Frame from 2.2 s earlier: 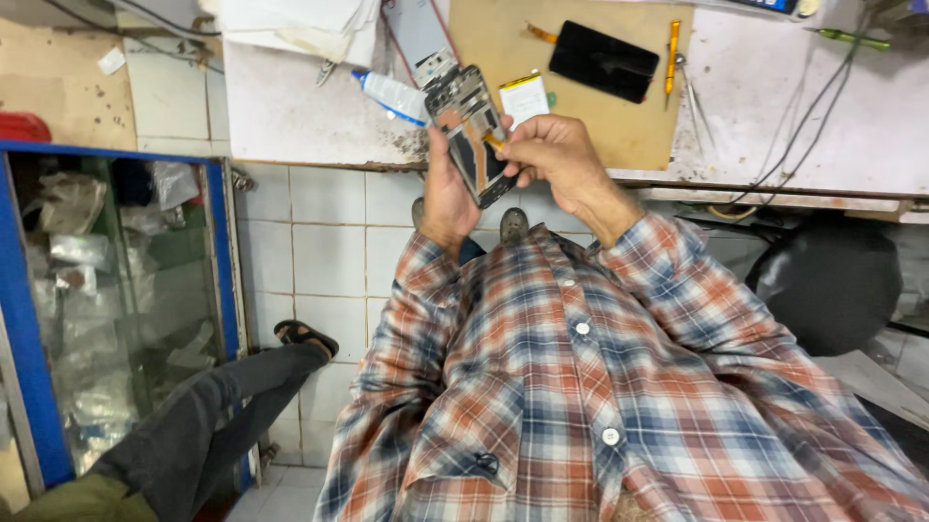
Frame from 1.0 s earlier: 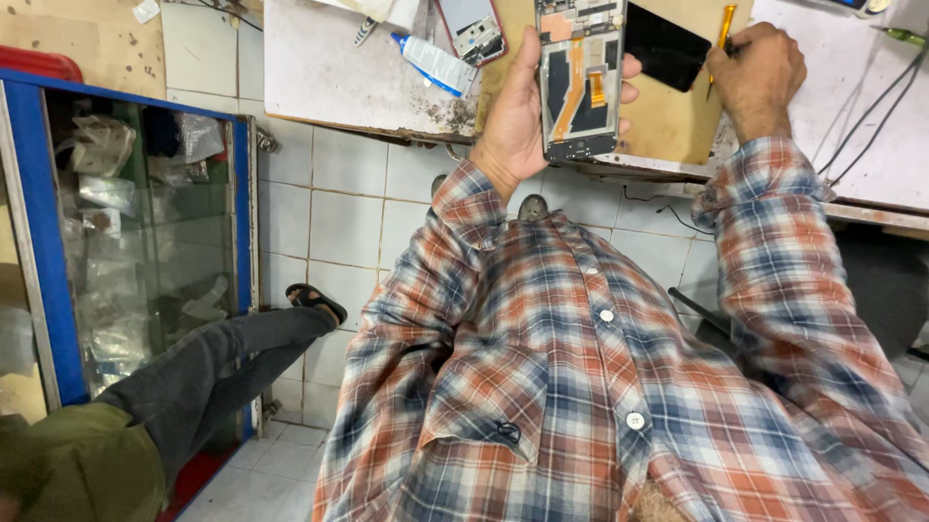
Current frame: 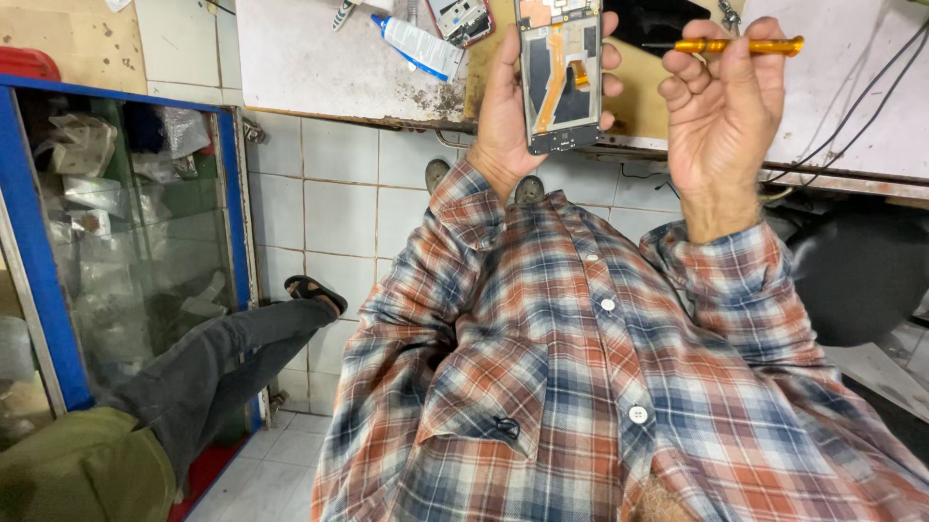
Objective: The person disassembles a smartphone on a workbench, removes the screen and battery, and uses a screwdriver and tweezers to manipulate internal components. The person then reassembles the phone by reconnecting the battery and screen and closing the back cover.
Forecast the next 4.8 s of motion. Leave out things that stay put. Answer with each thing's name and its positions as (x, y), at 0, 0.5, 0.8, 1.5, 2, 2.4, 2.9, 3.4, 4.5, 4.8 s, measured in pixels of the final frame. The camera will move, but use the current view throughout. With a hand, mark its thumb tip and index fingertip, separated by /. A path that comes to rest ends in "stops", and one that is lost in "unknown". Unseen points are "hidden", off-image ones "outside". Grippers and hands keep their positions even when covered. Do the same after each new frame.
opened smartphone with orange flex cables: (560, 61) (559, 56) (559, 58) (566, 63) (573, 67) (573, 66) (584, 53) (598, 50) (580, 43) (583, 44)
orange screwdriver: (730, 46) (760, 71) (729, 86) (667, 105) (655, 94) (648, 98) (673, 96) (698, 87) (698, 91) (710, 90)
left hand: (507, 25)/(608, 18) (503, 27)/(594, 13) (500, 28)/(595, 11) (500, 25)/(610, 15) (515, 32)/(616, 23) (513, 32)/(614, 22) (530, 45)/(589, 33) (587, 109)/(588, 67) (582, 104)/(571, 60) (584, 108)/(574, 63)
right hand: (745, 48)/(747, 26) (747, 74)/(735, 64) (683, 96)/(675, 91) (615, 126)/(630, 123) (592, 121)/(628, 121) (584, 127)/(626, 123) (603, 113)/(640, 115) (618, 104)/(656, 110) (627, 116)/(656, 106) (630, 115)/(665, 110)

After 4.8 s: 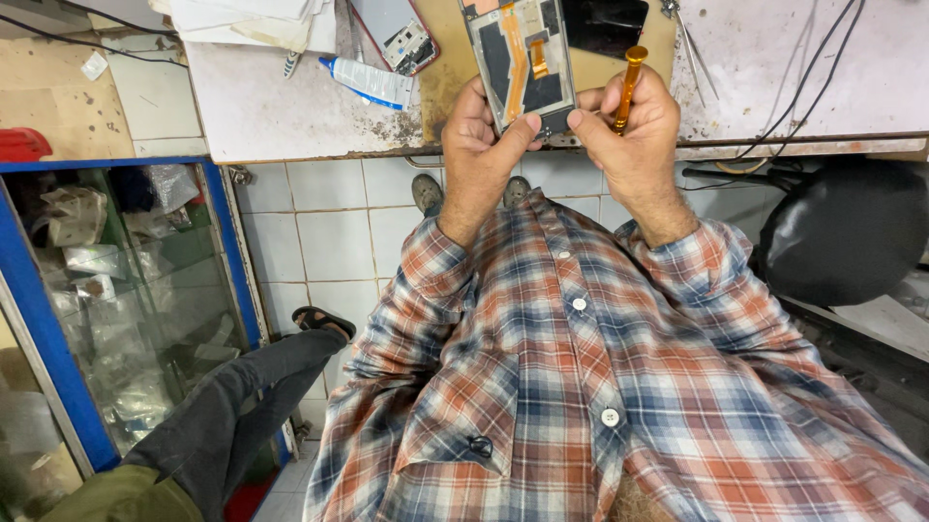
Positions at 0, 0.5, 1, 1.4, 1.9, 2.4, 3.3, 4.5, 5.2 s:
left hand: (531, 114)/(515, 72) (540, 120)/(520, 80) (538, 118)/(520, 79) (536, 121)/(510, 74) (547, 125)/(522, 82) (545, 119)/(518, 73) (543, 116)/(523, 65) (532, 114)/(516, 58) (538, 119)/(510, 61)
right hand: (579, 113)/(611, 103) (583, 105)/(619, 106) (582, 111)/(615, 100) (590, 114)/(596, 82) (581, 113)/(590, 91) (579, 106)/(588, 84) (573, 106)/(582, 73) (564, 102)/(575, 74) (558, 106)/(568, 82)

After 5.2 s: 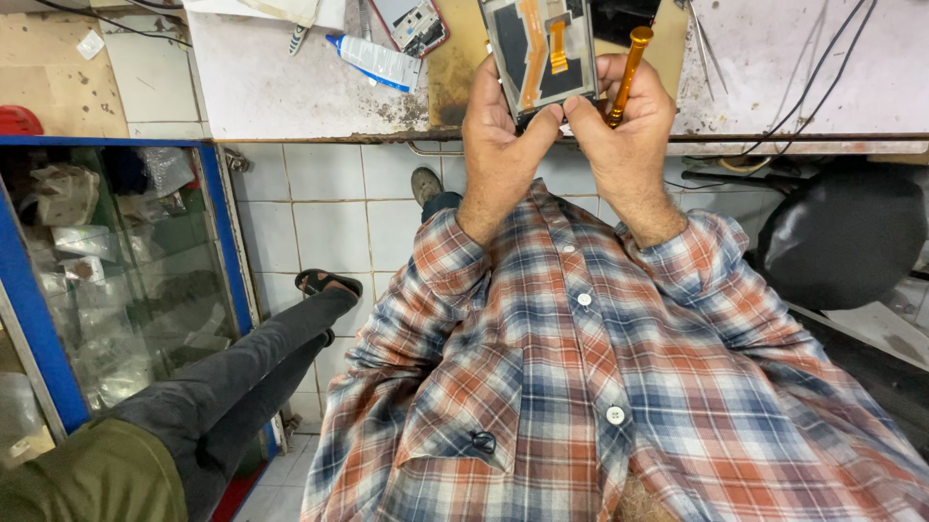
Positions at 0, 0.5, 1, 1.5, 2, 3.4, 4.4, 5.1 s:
opened smartphone with orange flex cables: (540, 41) (531, 37) (526, 36) (528, 39) (540, 43) (475, 84) (544, 158) (543, 150)
orange screwdriver: (629, 77) (629, 72) (632, 69) (632, 74) (651, 73) (634, 80) (629, 171) (615, 171)
left hand: (551, 109)/(525, 47) (544, 103)/(517, 47) (540, 102)/(514, 52) (544, 106)/(519, 58) (549, 113)/(524, 48) (401, 73)/(505, 25) (494, 120)/(572, 111) (492, 120)/(567, 108)
right hand: (572, 97)/(584, 71) (579, 98)/(585, 70) (593, 90)/(575, 62) (584, 97)/(581, 73) (598, 94)/(591, 70) (634, 75)/(599, 86) (587, 166)/(600, 152) (572, 168)/(583, 156)

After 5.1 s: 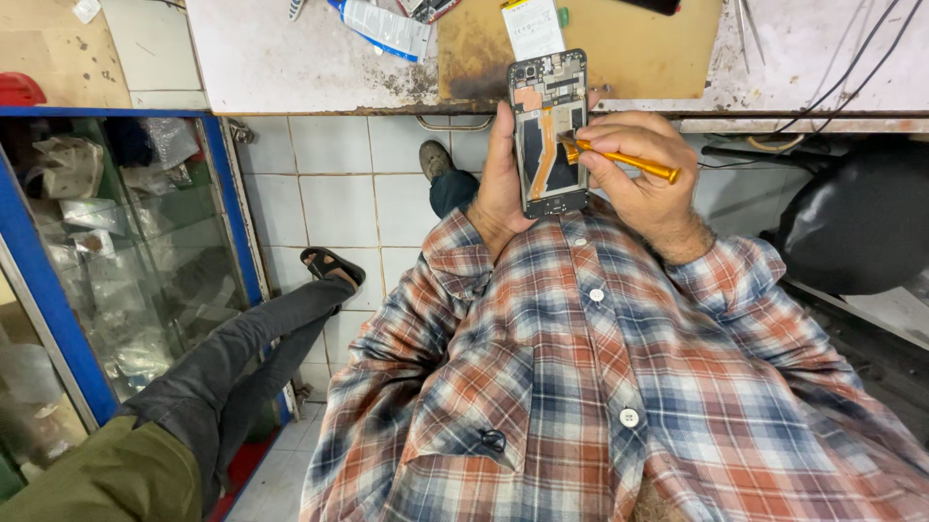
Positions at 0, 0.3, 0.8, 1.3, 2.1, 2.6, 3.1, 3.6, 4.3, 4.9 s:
opened smartphone with orange flex cables: (550, 135) (549, 135) (554, 134) (550, 102) (540, 55) (557, 49) (556, 48) (551, 47) (517, 75) (516, 93)
orange screwdriver: (627, 160) (626, 165) (631, 170) (739, 84) (612, 103) (638, 80) (645, 83) (629, 98) outside (751, 83)
metal tweezers: (748, 30) (748, 30) (748, 30) (748, 30) (748, 30) (748, 30) (748, 30) (748, 30) (748, 30) (820, 5)
left hand: (496, 103)/(576, 89) (497, 104)/(576, 90) (505, 99)/(583, 88) (521, 91)/(554, 53) (505, 49)/(521, 27) (502, 43)/(514, 11) (506, 40)/(519, 9) (530, 46)/(533, 8) (483, 57)/(532, 19) (449, 46)/(554, 23)
right hand: (581, 156)/(594, 144) (580, 156)/(590, 148) (584, 157)/(592, 147) (698, 76)/(682, 69) (590, 113)/(587, 98) (618, 92)/(611, 90) (615, 97)/(611, 90) (587, 117)/(587, 102) outside outside

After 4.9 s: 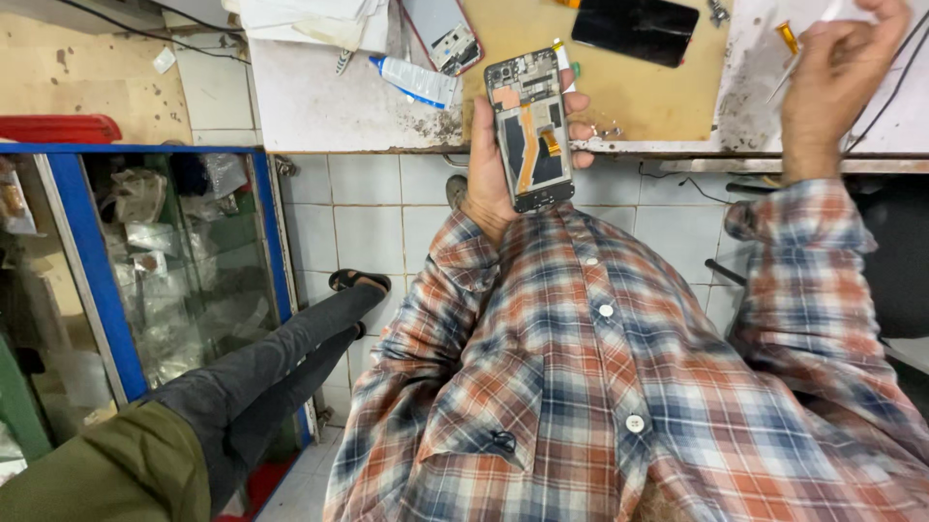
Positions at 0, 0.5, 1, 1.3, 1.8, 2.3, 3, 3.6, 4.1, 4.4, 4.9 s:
opened smartphone with orange flex cables: (530, 130) (555, 160) (568, 193) (576, 196) (583, 203) (591, 204) (578, 212) stops
metal tweezers: (806, 51) (740, 127) (652, 214) (652, 224) (650, 238) (669, 231) (660, 241) stops
left hand: (471, 91)/(564, 71) (495, 117)/(604, 115) (523, 153)/(599, 146) (533, 159)/(605, 155) (547, 160)/(620, 167) (559, 162)/(626, 165) (554, 240)/(618, 180) (553, 245)/(618, 191) (549, 247)/(609, 180) (555, 248)/(614, 177) (557, 248)/(613, 186)
right hand: (824, 23)/(849, 1) (709, 135)/(706, 116) (600, 210)/(621, 198) (605, 215)/(623, 209) (607, 216)/(620, 217) (612, 212)/(628, 209) (607, 228)/(620, 226) (606, 230)/(616, 231) (601, 225)/(616, 225) (601, 226)/(613, 226) (596, 233)/(607, 230)

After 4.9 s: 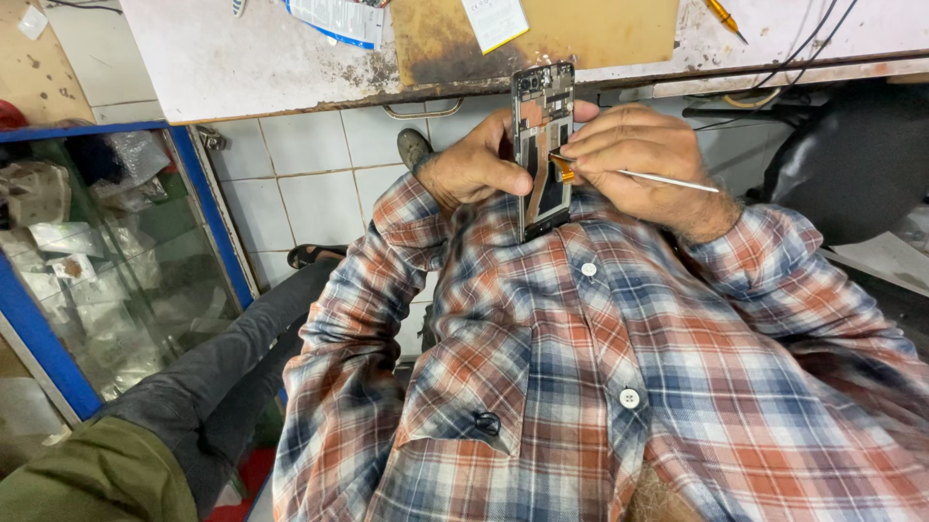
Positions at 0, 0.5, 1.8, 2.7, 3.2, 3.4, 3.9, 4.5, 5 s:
opened smartphone with orange flex cables: (543, 149) (543, 151) (549, 79) (541, 80) (537, 72) (536, 68) (526, 30) (517, 9) (506, 11)
metal tweezers: (637, 174) (629, 182) (634, 103) (672, 63) (604, 90) (595, 91) (588, 58) (570, 35) (559, 36)
left hand: (529, 191)/(583, 116) (528, 187)/(575, 117) (518, 79)/(582, 32) (502, 55)/(572, 46) (495, 28)/(565, 52) (498, 18)/(568, 48) (494, 26)/(564, 73) (542, 50)/outside (527, 36)/outside
right hand: (569, 170)/(582, 165) (568, 169)/(578, 169) (578, 97)/(587, 94) (630, 36)/(613, 35) (609, 90)/(580, 77) (603, 89)/(576, 79) (566, 58)/(570, 43) (540, 53)/(545, 35) (534, 41)/(537, 24)

